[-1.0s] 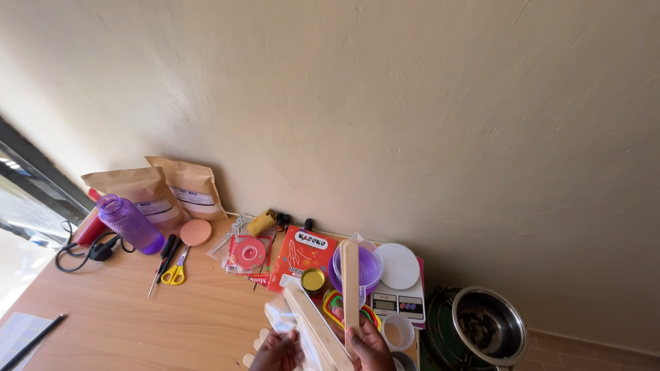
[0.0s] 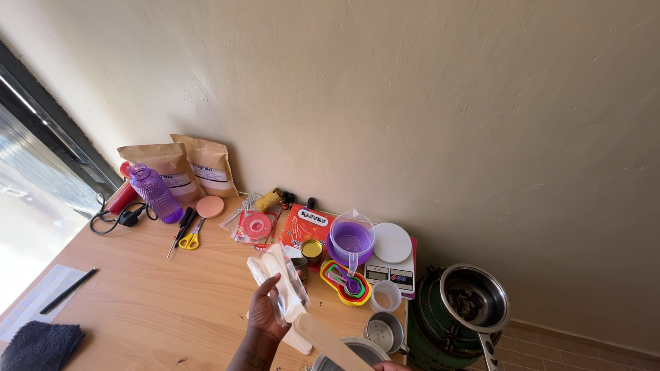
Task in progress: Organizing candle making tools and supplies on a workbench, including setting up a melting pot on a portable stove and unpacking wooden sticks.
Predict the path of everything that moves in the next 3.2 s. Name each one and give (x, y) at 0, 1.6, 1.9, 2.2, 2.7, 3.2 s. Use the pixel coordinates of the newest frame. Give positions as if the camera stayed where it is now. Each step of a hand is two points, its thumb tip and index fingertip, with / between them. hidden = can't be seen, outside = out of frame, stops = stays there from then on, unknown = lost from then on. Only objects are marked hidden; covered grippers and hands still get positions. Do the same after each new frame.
clear plastic packet of wooden sticks: (280, 282) (268, 240) (276, 237) (283, 231) stops
wide flat wooden stick: (333, 346) (288, 326) stops
left hand: (280, 275)/(291, 266) (270, 243)/(266, 245) (279, 241)/(276, 242) (279, 247)/(280, 245) (208, 261)/(203, 261) (166, 264)/(162, 262)

